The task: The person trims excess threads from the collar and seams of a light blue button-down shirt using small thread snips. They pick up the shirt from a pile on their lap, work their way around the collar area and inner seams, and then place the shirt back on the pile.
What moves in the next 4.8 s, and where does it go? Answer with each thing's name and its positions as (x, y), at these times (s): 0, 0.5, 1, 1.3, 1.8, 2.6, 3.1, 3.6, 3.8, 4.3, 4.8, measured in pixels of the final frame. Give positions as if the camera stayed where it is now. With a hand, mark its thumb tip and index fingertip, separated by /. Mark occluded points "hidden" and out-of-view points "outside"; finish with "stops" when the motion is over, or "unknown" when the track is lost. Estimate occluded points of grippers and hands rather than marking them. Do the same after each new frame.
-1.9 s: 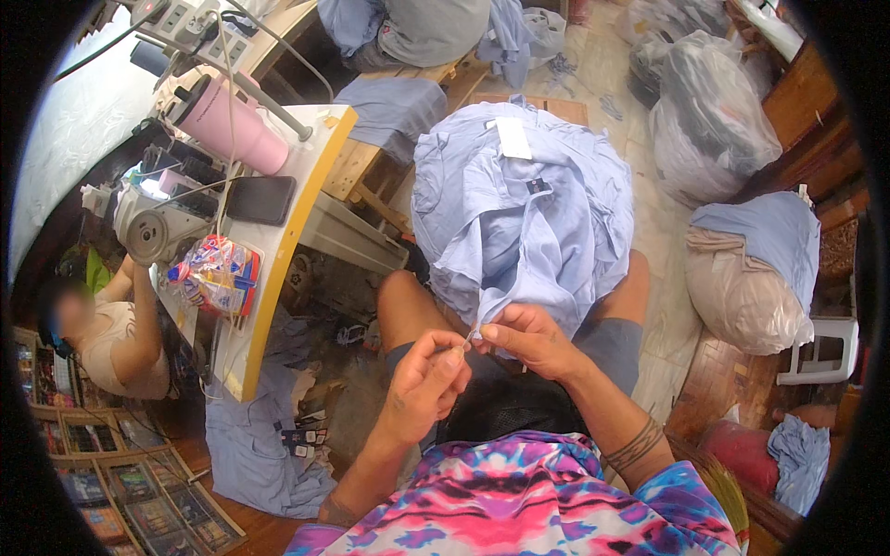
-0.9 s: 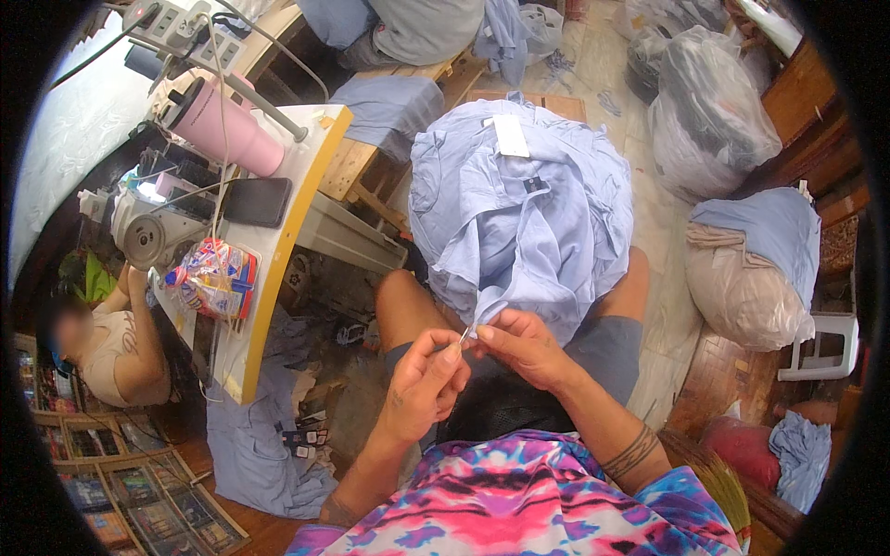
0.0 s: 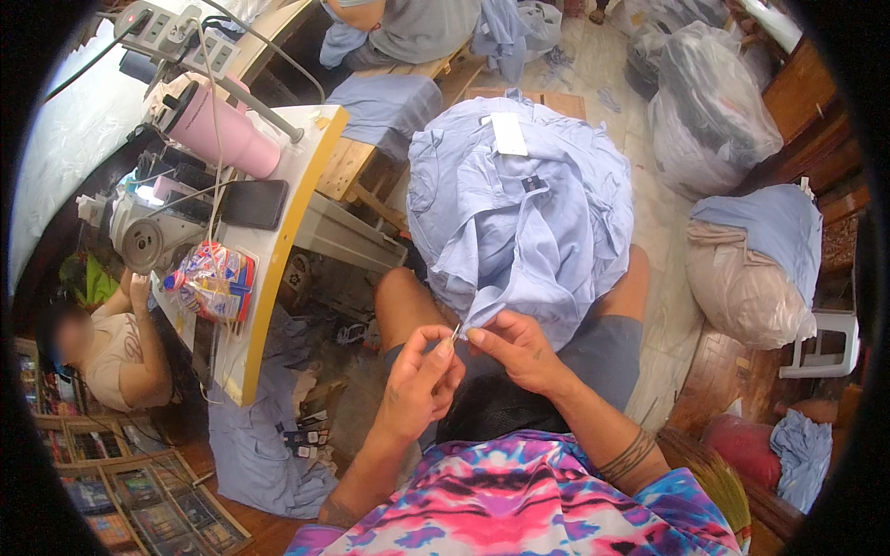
light blue button-down shirt: (515, 247) (519, 245) (525, 255) (560, 202) (554, 185) (498, 236) (482, 241) (475, 242) (474, 244) (471, 247) (465, 247)
small thread snips: (453, 338) (459, 337) (459, 337) (509, 291) (459, 275) (446, 330) (444, 308) (444, 306) (440, 309) (439, 306) (430, 317)
left hand: (441, 341)/(452, 338) (451, 342)/(463, 324) (447, 346)/(461, 324) (503, 297)/(527, 272) (445, 281)/(465, 255) (433, 311)/(447, 292) (443, 310)/(459, 315) (446, 310)/(451, 310) (441, 314)/(443, 312) (441, 306)/(449, 300) (431, 320)/(433, 313)
right hand: (474, 334)/(465, 334) (475, 334)/(464, 340) (518, 212)/(552, 207) (595, 89)/(603, 107) (449, 62)/(471, 59) (476, 287)/(457, 305) (458, 282)/(459, 294) (463, 291)/(458, 305) (465, 297)/(460, 304) (468, 307)/(473, 315) (440, 291)/(444, 304)

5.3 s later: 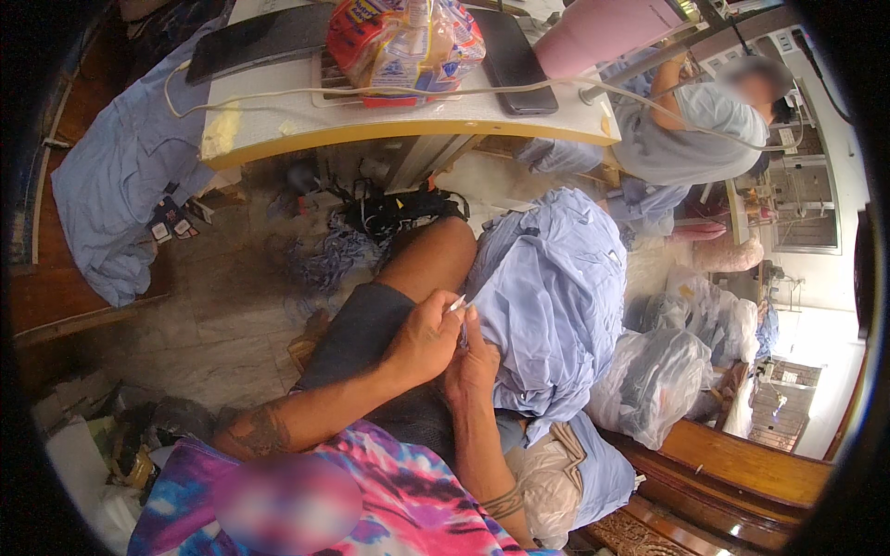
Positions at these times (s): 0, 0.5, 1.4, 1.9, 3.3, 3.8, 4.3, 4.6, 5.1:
light blue button-down shirt: (540, 317) (540, 319) (543, 321) (539, 317) (544, 320) (538, 331) (531, 335) stops
small thread snips: (453, 306) (461, 307) (463, 307) (467, 289) (466, 285) (465, 283) (458, 275) (460, 265) (461, 277)
left hand: (456, 311)/(456, 307) (462, 311)/(465, 317) (467, 312)/(469, 308) (471, 293)/(474, 296) (470, 293)/(467, 285) (463, 287)/(467, 288) (459, 281)/(460, 287) (460, 271)/(458, 277) (463, 284)/(463, 280)
right hand: (472, 312)/(462, 318) (481, 321)/(466, 323) (489, 302)/(472, 314) (490, 310)/(475, 315) (490, 286)/(471, 283) (481, 297)/(467, 301) (467, 316)/(459, 313) (468, 327)/(461, 328) (477, 324)/(459, 310)

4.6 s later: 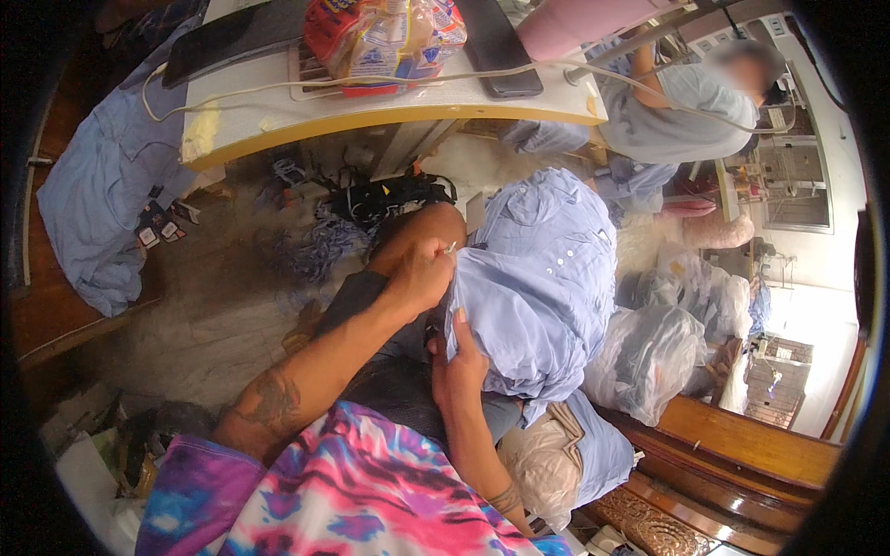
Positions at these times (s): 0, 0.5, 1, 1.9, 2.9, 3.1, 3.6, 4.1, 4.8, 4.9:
light blue button-down shirt: (523, 317) (521, 322) (539, 340) (532, 351) (544, 354) (543, 354) (540, 348) (546, 337) (637, 346) (584, 343)
small thread snips: (449, 250) (451, 262) (456, 289) (461, 285) (473, 296) (472, 301) (492, 283) (525, 244) (649, 273) (564, 296)
left hand: (449, 256)/(448, 262) (453, 270)/(453, 265) (463, 299)/(460, 289) (464, 292)/(459, 288) (478, 308)/(475, 299) (477, 312)/(472, 302) (493, 292)/(488, 298) (525, 258)/(524, 255) (649, 287)/(646, 282) (567, 309)/(564, 301)
right hand: (460, 312)/(453, 314) (469, 309)/(451, 295) (483, 290)/(466, 283) (468, 304)/(456, 310) (486, 308)/(475, 297) (478, 318)/(466, 309) (469, 342)/(464, 334) (500, 378)/(491, 388) (685, 360)/(695, 343) (610, 361)/(619, 346)

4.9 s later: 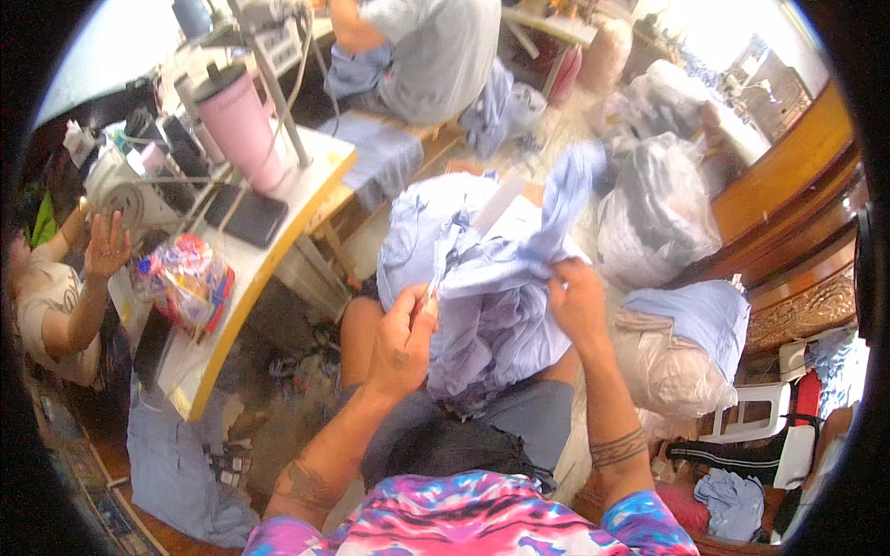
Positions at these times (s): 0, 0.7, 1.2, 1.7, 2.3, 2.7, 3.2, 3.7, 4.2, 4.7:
small thread snips: (427, 296) (443, 370) (441, 367) (436, 366) (435, 363) (431, 361) (433, 357) (431, 352) (436, 338) (437, 344)
left hand: (434, 304)/(436, 297) (449, 374)/(447, 359) (449, 374)/(443, 360) (442, 374)/(437, 358) (441, 366)/(433, 352) (439, 361)/(431, 350) (442, 358)/(436, 349) (437, 356)/(432, 347) (439, 344)/(439, 343) (447, 354)/(445, 338)
right hand: (558, 279)/(552, 260) (470, 359)/(459, 361) (467, 360)/(458, 363) (462, 360)/(454, 365) (454, 357)/(443, 358) (452, 357)/(446, 359) (454, 359)/(444, 362) (454, 363)/(449, 368) (451, 377)/(450, 383) (509, 300)/(481, 281)

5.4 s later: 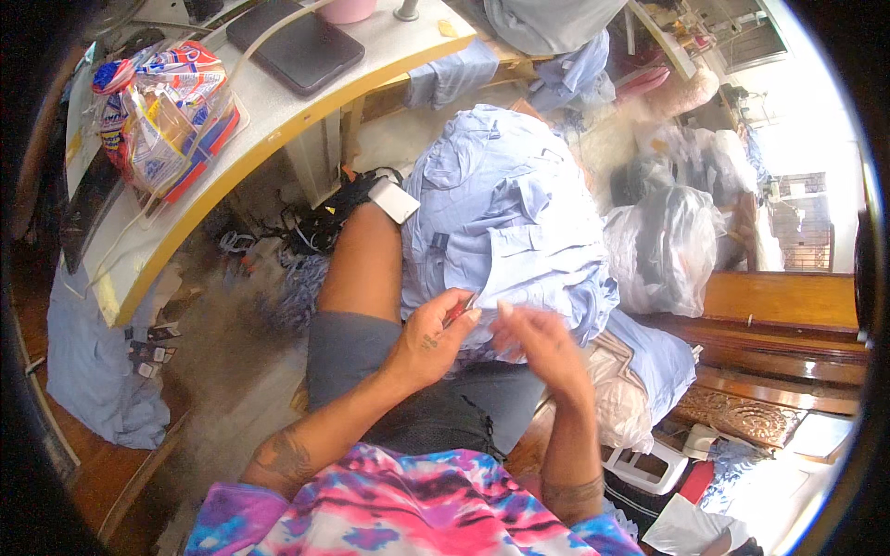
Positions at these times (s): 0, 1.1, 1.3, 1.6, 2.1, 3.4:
light blue button-down shirt: (515, 278) (525, 285) (527, 290) (529, 289) (521, 281) (508, 267)
small thread snips: (459, 310) (463, 295) (455, 262) (458, 243) (449, 180) (144, 222)
left hand: (477, 313)/(476, 302) (469, 298)/(471, 301) (462, 264)/(465, 273) (464, 248)/(468, 260) (457, 191)/(458, 212) (148, 236)/(135, 217)
right hand: (503, 311)/(495, 330) (483, 313)/(474, 316) (473, 326)/(468, 329) (474, 333)/(468, 335) (496, 334)/(492, 340) (589, 269)/(583, 259)

